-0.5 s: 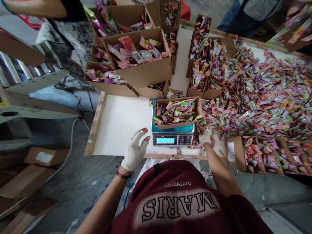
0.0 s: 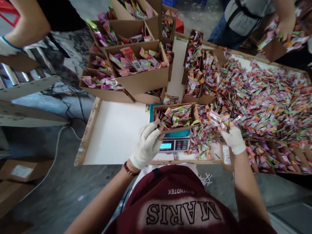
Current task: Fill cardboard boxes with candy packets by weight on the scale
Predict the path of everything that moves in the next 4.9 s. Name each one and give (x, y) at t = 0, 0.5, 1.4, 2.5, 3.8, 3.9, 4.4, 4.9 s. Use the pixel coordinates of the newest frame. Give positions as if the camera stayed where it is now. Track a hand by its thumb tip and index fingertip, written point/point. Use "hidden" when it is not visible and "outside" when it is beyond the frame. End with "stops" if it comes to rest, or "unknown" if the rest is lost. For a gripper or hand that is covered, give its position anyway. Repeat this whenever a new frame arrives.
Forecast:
open cardboard box of candy packets: (175, 118) (175, 120) (179, 121) (172, 118) (171, 123) (159, 126) (81, 108) (103, 90)
open cardboard box of candy packets: (246, 157) (246, 157) (246, 157) (246, 157) (246, 157) (246, 157) (223, 136) (204, 118)
left hand: (160, 135)/(163, 128) (176, 123)/(179, 117) (167, 114)/(168, 114) (149, 130)/(149, 127) (162, 138)/(162, 140) (146, 140)/(148, 142) (76, 123)/(80, 123) (103, 102)/(101, 96)
right hand: (217, 126)/(218, 127) (199, 122)/(201, 111) (197, 122)/(196, 110) (184, 115)/(181, 112) (218, 125)/(217, 121) (224, 128)/(223, 125) unknown

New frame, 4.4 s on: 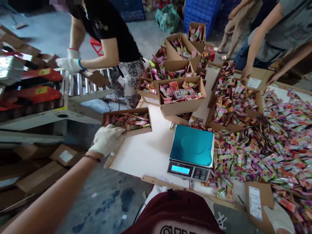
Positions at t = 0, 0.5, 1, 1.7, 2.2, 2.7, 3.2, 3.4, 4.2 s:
open cardboard box of candy packets: (128, 122) (145, 106) stops
open cardboard box of candy packets: (262, 187) (240, 158) (208, 160) (212, 164) (215, 162) (215, 162) (215, 162) (215, 162) (212, 155)
pink candy packet: hidden hidden hidden hidden hidden hidden (213, 155) (252, 167) hidden
left hand: (123, 135)/(124, 134) (144, 118)/(143, 113) (151, 176)/(148, 170) (166, 178)/(151, 169) (166, 177)/(151, 169) (166, 177)/(151, 168) (166, 177)/(151, 168) (166, 177)/(151, 169) (186, 163)/(185, 152)

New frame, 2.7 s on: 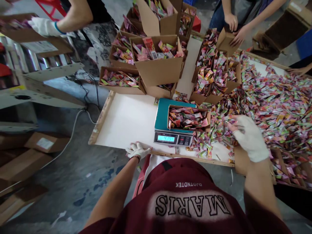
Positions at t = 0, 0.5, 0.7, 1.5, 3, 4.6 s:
open cardboard box of candy packets: (189, 119) (189, 119) (189, 119) (187, 118) (120, 92) (123, 94)
open cardboard box of candy packets: (204, 84) (204, 84) (204, 84) (204, 84) (214, 75) (185, 119)
pink candy packet: hidden (189, 118) (219, 121) hidden hidden hidden
left hand: (152, 148)/(137, 142) (151, 148)/(137, 143) (152, 148)/(137, 143) (161, 122)/(160, 114) (123, 102)/(122, 103) (150, 118)/(158, 122)
right hand: (229, 126)/(229, 118) (198, 119)/(191, 118) (235, 125)/(228, 122) (201, 116)/(200, 116) (207, 89)/(208, 90) (181, 126)/(182, 112)

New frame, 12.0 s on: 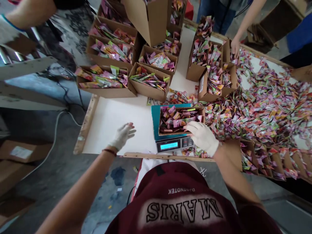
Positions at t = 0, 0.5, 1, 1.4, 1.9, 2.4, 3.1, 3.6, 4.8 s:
open cardboard box of candy packets: (181, 120) (182, 124) (182, 124) (182, 124) (182, 124) (182, 124) (182, 124) (158, 118) (125, 95)
open cardboard box of candy packets: (212, 79) (212, 79) (212, 79) (212, 79) (212, 79) (212, 79) (212, 79) (212, 79) (209, 100)
left hand: (133, 123)/(132, 125) (140, 156)/(139, 156) (150, 149)/(148, 148) (152, 145)/(151, 141) (151, 147)/(151, 143) (150, 130)/(150, 124) (155, 125)/(155, 119) (135, 117)/(138, 118) unknown

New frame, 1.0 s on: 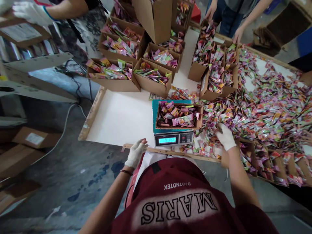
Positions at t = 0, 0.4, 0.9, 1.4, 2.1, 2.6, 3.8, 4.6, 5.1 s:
open cardboard box of candy packets: (178, 116) (178, 116) (178, 116) (178, 116) (178, 116) (156, 108) (126, 84) (126, 84) hidden
open cardboard box of candy packets: (214, 78) (214, 78) (214, 78) (214, 78) (214, 78) (214, 78) (206, 93) (179, 114) (179, 114)
left hand: (147, 140)/(146, 140) (149, 135)/(149, 132) (148, 136)/(149, 134) (147, 118)/(148, 115) (151, 113)/(153, 110) (134, 105)/(137, 107) unknown
right hand: (212, 125)/(213, 122) (174, 120)/(176, 113) (213, 118)/(214, 116) (191, 115)/(192, 109) (230, 117)/(226, 118) (216, 123)/(214, 118) (210, 114)/(214, 118) (200, 126)/(201, 121) unknown

